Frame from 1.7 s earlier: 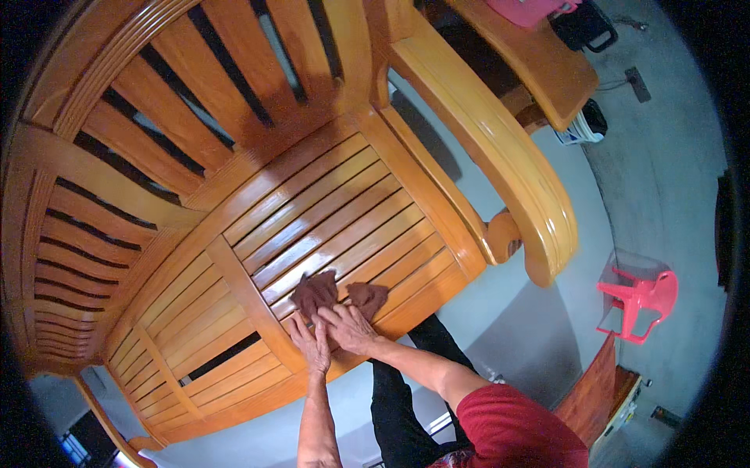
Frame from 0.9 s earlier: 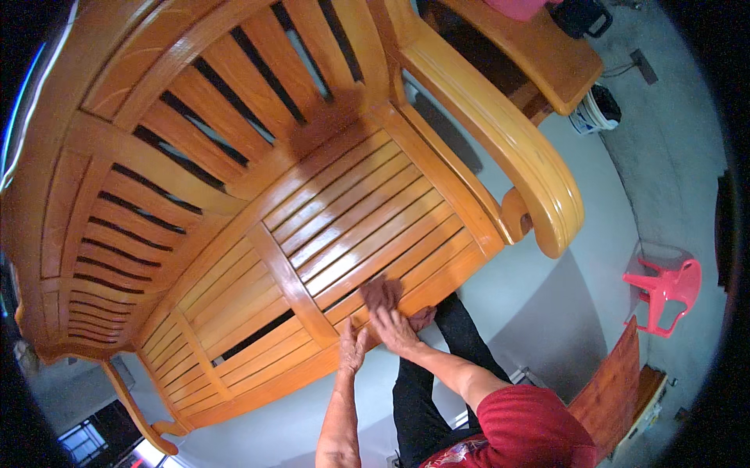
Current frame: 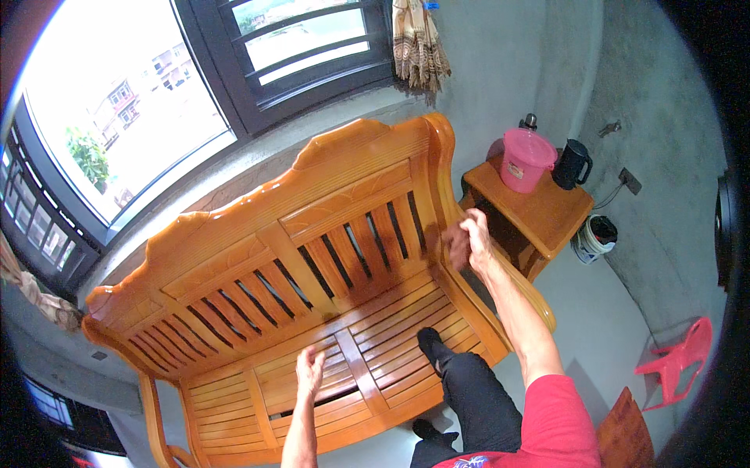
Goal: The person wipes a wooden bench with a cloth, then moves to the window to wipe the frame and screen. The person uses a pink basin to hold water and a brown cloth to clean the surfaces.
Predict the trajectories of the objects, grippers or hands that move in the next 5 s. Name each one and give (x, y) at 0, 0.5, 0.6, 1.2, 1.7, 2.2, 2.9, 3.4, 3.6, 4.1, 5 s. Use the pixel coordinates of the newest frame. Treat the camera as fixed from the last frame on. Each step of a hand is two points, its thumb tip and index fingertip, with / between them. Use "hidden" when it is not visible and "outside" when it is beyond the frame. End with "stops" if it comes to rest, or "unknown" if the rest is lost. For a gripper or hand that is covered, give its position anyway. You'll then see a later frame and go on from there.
brown cloth: (458, 245) (316, 129) (347, 119) (422, 126) (357, 143) outside (199, 1) outside outside outside outside
left hand: (322, 356)/(313, 348) (310, 182)/(288, 160) (323, 179)/(303, 165) (322, 194)/(307, 189) (327, 196)/(312, 185) (219, 81)/(192, 73) (216, 29)/(187, 16) (211, 8)/(188, 3) stops
right hand: (459, 225)/(462, 213) (328, 152)/(318, 139) (355, 139)/(347, 125) (422, 133)/(422, 126) (330, 159)/(326, 154) outside (205, 3)/outside outside outside outside outside

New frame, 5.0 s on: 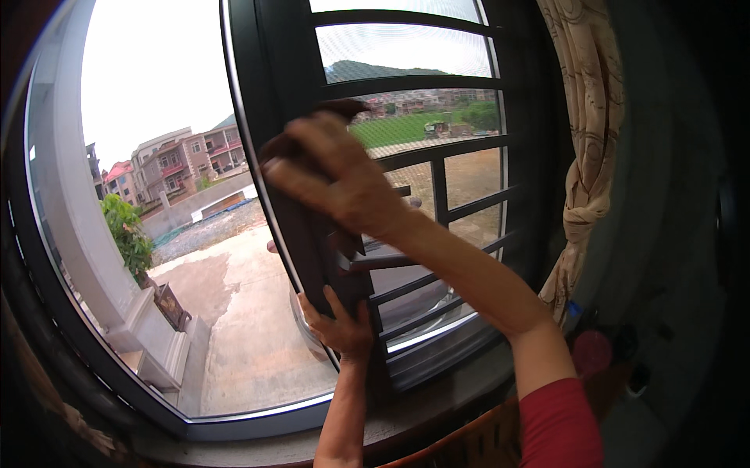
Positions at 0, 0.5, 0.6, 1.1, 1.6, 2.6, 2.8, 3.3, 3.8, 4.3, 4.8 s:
brown cloth: (314, 140) (308, 127) (282, 179) (299, 206) (356, 312) (389, 357) (386, 317) (516, 199) (537, 145) (529, 256) (492, 337)
left hand: (360, 300)/(325, 287) (365, 300)/(330, 286) (363, 298)/(328, 286) (370, 296)/(328, 286) (328, 335)/(307, 315) (345, 288)/(309, 273) (350, 290)/(312, 274) (359, 291)/(311, 277) (350, 293)/(305, 282) stops
right hand: (308, 180)/(285, 165) (285, 156)/(266, 131) (277, 216)/(255, 191) (300, 203)/(283, 175) (351, 329)/(332, 316) (378, 373)/(371, 363) (371, 341)/(370, 320) (517, 200)/(522, 179) (540, 146)/(553, 130) (532, 250)/(547, 235) (501, 329)/(517, 318)

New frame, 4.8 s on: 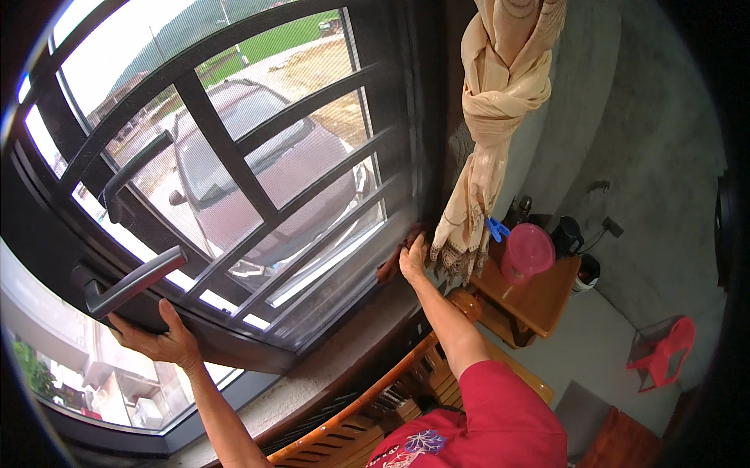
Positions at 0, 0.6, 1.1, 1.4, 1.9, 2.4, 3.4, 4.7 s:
brown cloth: (398, 255) (404, 152) (405, 248) (398, 268) (393, 271) (325, 336) (407, 259) (218, 325)
left hand: (158, 301)/(109, 312) (158, 304)/(109, 315) (156, 304)/(107, 314) (155, 304)/(106, 314) (160, 303)/(107, 315) (175, 288)/(111, 298) (165, 301)/(108, 312) (137, 358)/(127, 297)
right hand: (407, 245)/(426, 229) (415, 160)/(429, 134) (418, 236)/(435, 223) (407, 260)/(421, 247) (397, 264)/(418, 253) (323, 334)/(339, 325) (413, 251)/(424, 241) (224, 355)/(201, 347)

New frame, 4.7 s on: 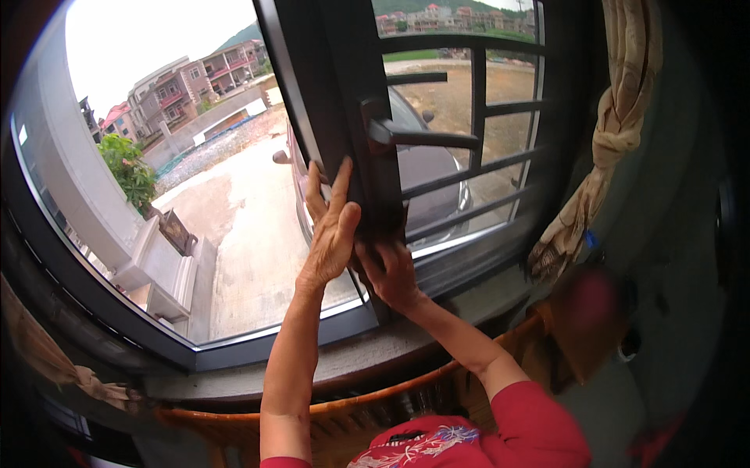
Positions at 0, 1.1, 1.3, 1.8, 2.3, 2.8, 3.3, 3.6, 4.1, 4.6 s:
brown cloth: (382, 238) (291, 130) (309, 183) (353, 291) (352, 285) (318, 166) (352, 294) (301, 225) (312, 186) (301, 197)
dark-framed mesh window screen: (459, 53) (459, 53) (459, 53) (459, 53) (459, 53) (459, 53) (459, 53) (461, 39) (503, 54) (644, 164)
left hand: (355, 207)/(343, 167) (308, 274)/(322, 274) (291, 312)/(297, 311) (275, 366)/(278, 364) (305, 359)/(307, 357) (346, 305)/(349, 301) (332, 288)/(343, 273) (340, 230)/(311, 206) (358, 198)/(324, 170) (353, 199)/(323, 176)
right hand: (368, 269)/(358, 250) (301, 173)/(301, 152) (320, 221)/(318, 202) (364, 314)/(361, 301) (358, 303)/(355, 290) (340, 188)/(327, 160) (359, 321)/(349, 304) (387, 156)/(408, 129) (462, 196)/(482, 189) (700, 281)/(679, 271)

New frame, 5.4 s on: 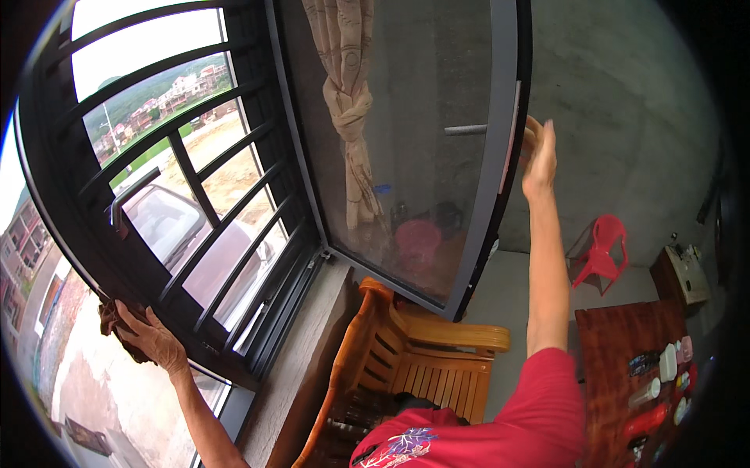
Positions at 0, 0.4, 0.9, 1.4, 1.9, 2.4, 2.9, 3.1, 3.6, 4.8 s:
brown cloth: (122, 326) (129, 326) (227, 316) (493, 206) (521, 59) (522, 2) (513, 124) (513, 173) (523, 146) (478, 256)
dark-framed mesh window screen: (404, 105) (415, 103) (419, 81) (435, 63) (420, 56) (426, 60) (423, 66) (432, 64) (439, 84) (439, 84)
left hand: (145, 307)/(119, 300) (146, 310)/(121, 302) (243, 314)/(224, 298) (461, 257)/(468, 235) (501, 243)/(495, 208) (504, 246)/(493, 207) (497, 262)/(492, 240) (483, 284)/(484, 271) (453, 313)/(456, 301) (422, 341)/(425, 330)
right hand: (541, 123)/(522, 117) (512, 172)/(527, 152) (503, 163)/(528, 144) (482, 224)/(501, 195) (516, 90)/(514, 56) (517, 18)/outside (518, 146)/(507, 124) (517, 184)/(509, 168) (525, 145)/(533, 129) (474, 269)/(480, 253)

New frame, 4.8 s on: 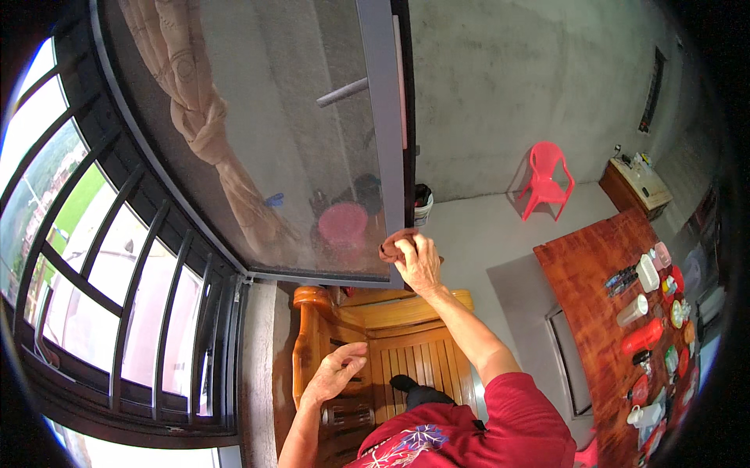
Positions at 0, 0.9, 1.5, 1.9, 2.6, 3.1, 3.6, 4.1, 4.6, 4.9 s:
brown cloth: (398, 245) (410, 281) (398, 301) (391, 296) (328, 279) (253, 274) (297, 276) (395, 302) (375, 280) (320, 184)
dark-framed mesh window screen: (270, 88) (270, 88) (270, 88) (272, 145) (278, 127) (281, 129) (296, 115) stops
left hand: (363, 362)/(363, 346) (344, 380)/(344, 368) (349, 386)/(350, 374) (344, 388)/(342, 376) (320, 384)/(289, 377) (314, 388)/(306, 383) (323, 385)/(301, 380) (323, 382)/(299, 374) stops
right hand: (398, 259)/(399, 242) (409, 287)/(409, 275) (393, 303)/(400, 291) (393, 302)/(388, 293) (332, 287)/(325, 275) (260, 283)/(253, 272) (307, 286)/(297, 275) (391, 297)/(385, 293) (381, 275)/(371, 274) (334, 198)/(312, 194)

